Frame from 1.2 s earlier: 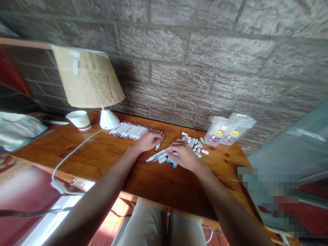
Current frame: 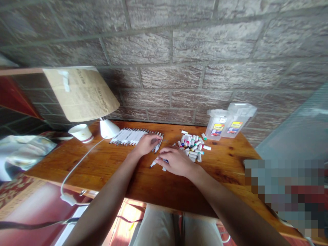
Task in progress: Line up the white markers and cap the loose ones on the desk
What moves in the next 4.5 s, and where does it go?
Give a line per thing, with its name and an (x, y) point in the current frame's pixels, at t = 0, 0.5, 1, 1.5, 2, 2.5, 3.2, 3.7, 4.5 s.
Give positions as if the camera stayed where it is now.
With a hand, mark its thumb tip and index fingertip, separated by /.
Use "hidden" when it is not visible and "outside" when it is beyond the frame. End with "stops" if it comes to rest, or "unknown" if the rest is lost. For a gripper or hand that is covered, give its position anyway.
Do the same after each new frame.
white uncapped marker: hidden (164, 159) (170, 145) (165, 144) stops
white uncapped marker: (158, 159) (166, 143) (166, 144) (163, 143) stops
pile of white marker caps: (192, 146) (192, 146) (192, 146) (192, 146) (185, 153) (185, 154) (189, 153) (187, 152) (191, 152)
left hand: (160, 140)/(163, 140) (161, 141)/(163, 140) (161, 140)/(162, 140) (162, 141)/(163, 141) (167, 149)/(169, 147) (167, 144)/(168, 143) (166, 141)/(166, 138) (177, 166)/(181, 137) (193, 168)/(194, 147)
right hand: (156, 161)/(159, 161) (161, 152)/(165, 150) (160, 155)/(167, 154) (160, 151)/(162, 144) (184, 145)/(185, 143) (177, 150)/(179, 149) (177, 147)/(177, 149) (187, 133)/(187, 130) (186, 133)/(185, 136)

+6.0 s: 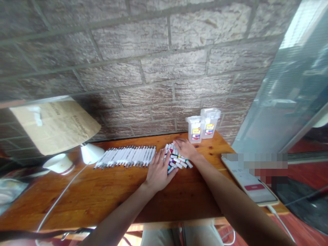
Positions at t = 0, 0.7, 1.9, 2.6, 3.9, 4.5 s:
left hand: (177, 169)/(171, 152) (176, 168)/(171, 152) (173, 167)/(170, 154) (146, 144)/(144, 140) (155, 159)/(157, 158) (158, 165)/(157, 158)
right hand: (174, 141)/(173, 145) (168, 146)/(167, 141) (174, 141)/(174, 144) (178, 143)/(178, 142) (172, 146)/(173, 148) (180, 141)/(181, 142)

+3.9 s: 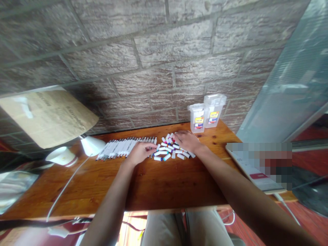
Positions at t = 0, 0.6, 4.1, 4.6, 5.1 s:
left hand: (157, 150)/(158, 149) (159, 156)/(158, 149) (150, 137)/(150, 142) stops
right hand: (174, 136)/(175, 139) (182, 131)/(183, 133) unknown

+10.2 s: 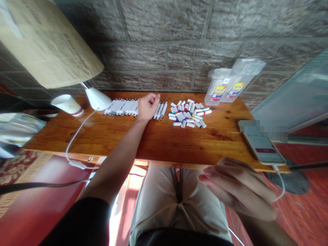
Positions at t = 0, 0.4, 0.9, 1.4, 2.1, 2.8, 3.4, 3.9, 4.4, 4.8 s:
white uncapped marker: (163, 110) (163, 110) (163, 110) (163, 110) (163, 110) (167, 105) (162, 92) (164, 94) (165, 94) (168, 96)
left hand: (159, 95)/(157, 103) (159, 95)/(157, 103) (159, 95)/(157, 102) (158, 95)/(157, 102) (163, 100)/(163, 103) (169, 107)/(165, 112) (162, 91)/(164, 89) (166, 96)/(165, 91) (166, 98)/(166, 94) (172, 104)/(172, 98)
right hand: (201, 176)/(204, 176) (198, 168)/(200, 187) (195, 174)/(195, 187) (225, 177)/(229, 217) (198, 137)/(196, 146) (195, 99)/(194, 100) (192, 102)/(195, 112) (190, 105)/(189, 107) (229, 108)/(216, 118) (203, 97)/(200, 96)

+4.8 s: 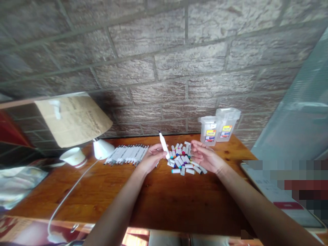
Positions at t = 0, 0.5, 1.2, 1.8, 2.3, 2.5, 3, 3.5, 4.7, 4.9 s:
white uncapped marker: (164, 146) (169, 150) (180, 160) (180, 157) (181, 156) (182, 160) (181, 163) (181, 162) (174, 152) (176, 154)
left hand: (168, 153)/(168, 146) (170, 158)/(170, 152) (180, 159)/(185, 162) (180, 159)/(185, 156) (180, 161)/(183, 157) (180, 166)/(181, 162) (179, 167)/(182, 166) (179, 168)/(185, 167) (175, 154)/(177, 153) (177, 159)/(180, 157)
right hand: (195, 146)/(193, 143) (190, 147)/(187, 143) (186, 153)/(179, 150) (184, 154)/(180, 155) (184, 156)/(178, 156) (185, 160)/(178, 158) (185, 163)/(179, 162) (184, 163)/(179, 163) (190, 142)/(190, 148) (183, 153)/(178, 148)

